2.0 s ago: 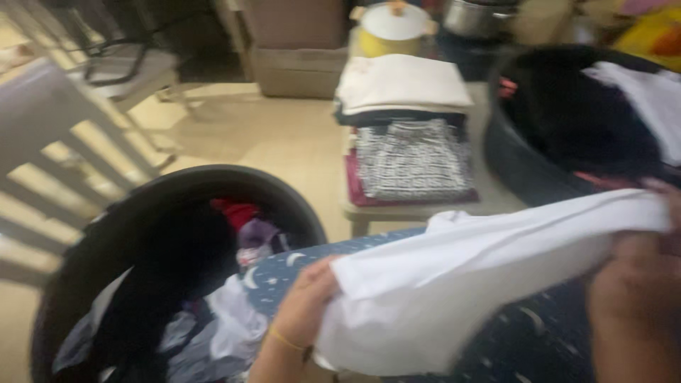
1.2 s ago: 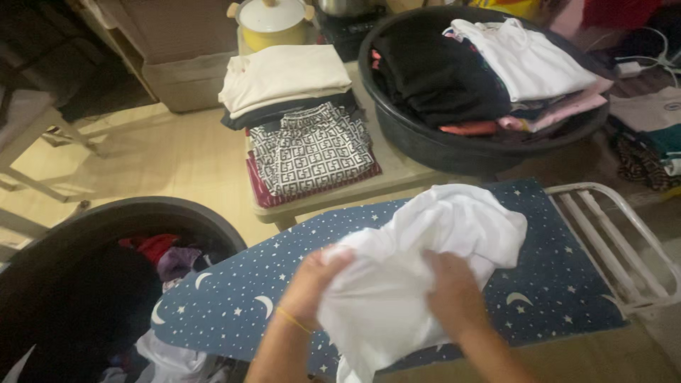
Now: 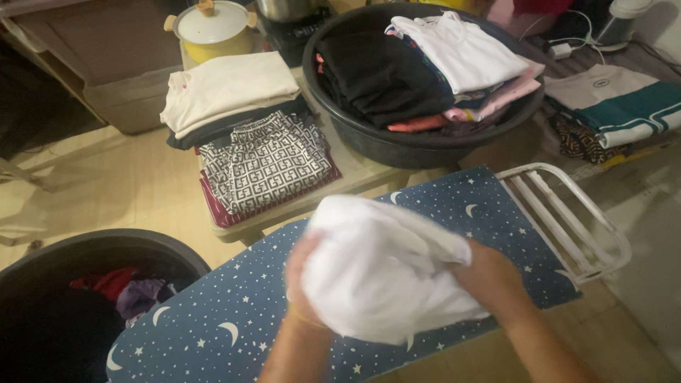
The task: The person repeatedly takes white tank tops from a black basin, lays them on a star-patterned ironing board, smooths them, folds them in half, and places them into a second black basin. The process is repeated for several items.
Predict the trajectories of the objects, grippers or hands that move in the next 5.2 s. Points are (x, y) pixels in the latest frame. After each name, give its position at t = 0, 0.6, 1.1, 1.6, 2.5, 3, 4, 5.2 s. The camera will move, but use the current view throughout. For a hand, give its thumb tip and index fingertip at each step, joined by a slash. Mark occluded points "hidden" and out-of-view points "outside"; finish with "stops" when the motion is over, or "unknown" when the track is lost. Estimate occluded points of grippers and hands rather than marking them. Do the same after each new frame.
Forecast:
white tank top: (385, 271) (419, 253) (357, 271) (403, 283) (396, 260) (389, 256) (413, 240) (472, 249)
left hand: (311, 237)/(351, 223) (374, 265)/(373, 252) (278, 234)/(330, 214) (294, 256)/(340, 251) (324, 275)/(352, 261) (318, 271)/(342, 256) (396, 275)/(397, 267) (333, 267)/(332, 266)
right hand: (455, 272)/(461, 254) (484, 215)/(444, 198) (441, 255)/(443, 245) (475, 258)/(459, 247) (407, 304)/(399, 294) (460, 254)/(446, 233) (436, 261)/(419, 233) (619, 216)/(604, 192)

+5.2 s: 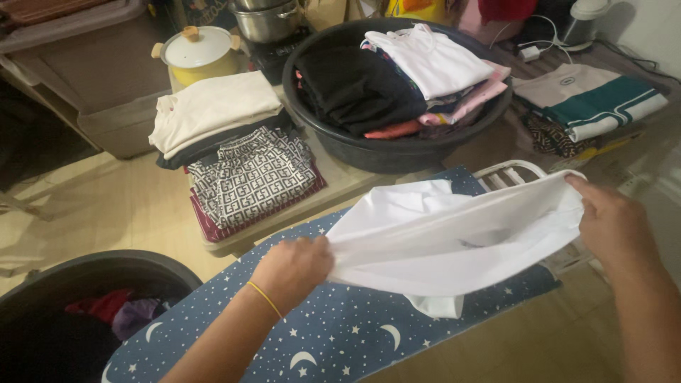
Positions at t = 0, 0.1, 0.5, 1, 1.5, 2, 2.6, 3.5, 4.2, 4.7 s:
white tank top: (447, 243) (440, 242) (432, 240) (422, 243) (416, 240) (414, 251) (410, 250) (369, 254) (339, 207) (307, 217)
left hand: (314, 269)/(313, 269) (304, 276)/(302, 278) (290, 287)/(292, 283) (275, 285)/(275, 280) (270, 295)/(260, 289) (283, 353)/(305, 329) (257, 296)/(249, 297) (250, 281)/(264, 274) (189, 201)/(195, 199) (179, 196)/(178, 191)
right hand: (585, 200)/(570, 178) (579, 199)/(565, 181) (566, 198)/(554, 179) (550, 193)/(538, 180) (551, 187)/(544, 178) (522, 186)/(517, 175) (522, 187)/(517, 173) (458, 221)/(451, 216) (460, 126)/(458, 122) (441, 138)/(439, 128)

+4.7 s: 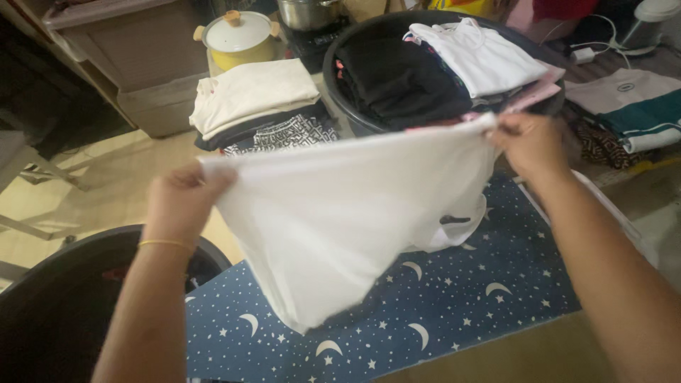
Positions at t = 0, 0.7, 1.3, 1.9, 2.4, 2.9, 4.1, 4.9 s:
white tank top: (346, 207) (330, 139) (361, 272) (340, 275) (374, 261) (373, 263) (389, 264) (394, 270)
left hand: (227, 174)/(226, 169) (160, 169)/(165, 160) (203, 343)/(194, 332) (414, 332)/(411, 298) (417, 332)/(411, 294) (405, 330)/(406, 307) (406, 334)/(408, 313) outside/(262, 373)
right hand: (488, 139)/(487, 129) (523, 95)/(513, 86) (477, 273)/(471, 272) (423, 211)/(427, 195) (559, 206)/(564, 189) (524, 234)/(535, 211) (467, 283)/(458, 259) (476, 321)/(458, 314)

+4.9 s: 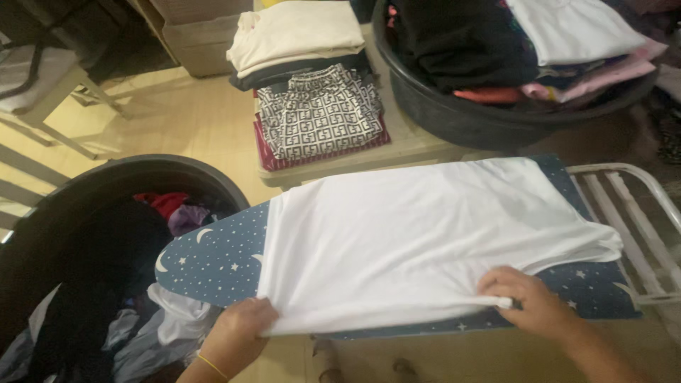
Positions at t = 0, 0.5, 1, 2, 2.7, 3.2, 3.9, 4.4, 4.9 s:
white tank top: (420, 243) (422, 251) (428, 250) (419, 253) (424, 226) (425, 228) (415, 222) (414, 243) (411, 245)
left hand: (264, 331)/(274, 318) (288, 283)/(285, 279) (284, 213)/(280, 214) (280, 336)/(317, 307) (287, 255)/(289, 250) (287, 252)/(287, 246) (291, 289)/(266, 244) (271, 306)/(288, 274) (291, 278)/(293, 249)
right hand: (498, 308)/(480, 298) (501, 316)/(494, 311) (498, 302)/(494, 302) (502, 304)/(495, 301) (489, 217)/(492, 193) (470, 202)/(476, 182) (570, 260)/(558, 226) (608, 272)/(590, 263) (570, 234)/(553, 219)

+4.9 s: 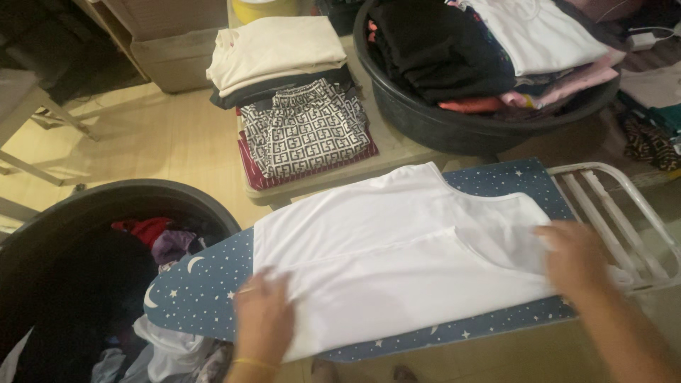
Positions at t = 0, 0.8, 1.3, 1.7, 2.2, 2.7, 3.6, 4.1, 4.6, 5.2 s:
white tank top: (404, 261) (405, 265) (404, 261) (411, 280) (422, 282) (418, 281) (418, 279) (422, 279) (425, 278) (430, 283)
left hand: (286, 304)/(286, 274) (282, 224)/(256, 227) (280, 200)/(271, 185) (261, 291)/(261, 276) (290, 302)/(288, 286) (421, 272)/(392, 232) (419, 276)/(396, 233) (420, 280)/(399, 237) stops
right hand: (552, 240)/(536, 226) (432, 185)/(446, 162) (437, 181)/(434, 162) (481, 236)/(483, 226) (495, 260)/(489, 256) (513, 218)/(496, 206) (569, 214)/(564, 207) (565, 200)/(564, 188) (469, 275)/(472, 275) (529, 275)/(535, 254)

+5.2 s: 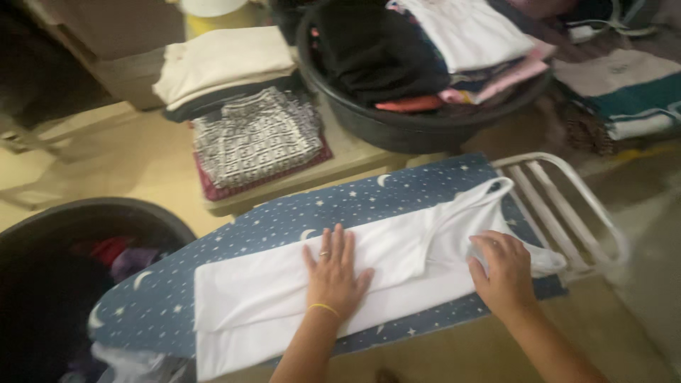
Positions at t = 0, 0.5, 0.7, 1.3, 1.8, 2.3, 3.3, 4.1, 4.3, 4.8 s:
white tank top: (378, 274) (386, 271) (385, 272) (334, 271) (401, 257) (409, 248) (414, 249) (548, 138) (531, 53) outside
left hand: (370, 272)/(347, 234) (249, 294)/(217, 277) (232, 309)/(197, 305) (181, 302)/(176, 273) (346, 242)/(329, 210) (372, 267)/(350, 237) (363, 271)/(318, 257) (426, 183)/(430, 174) (413, 100)/(410, 93) (466, 66)/(445, 59)
right hand: (471, 259)/(474, 238) (347, 272)/(337, 251) (317, 286)/(308, 258) (275, 287)/(270, 257) (469, 230)/(447, 227) (481, 231)/(489, 211) (393, 262)/(392, 241) (585, 129)/(565, 124) (582, 25)/(565, 19) outside

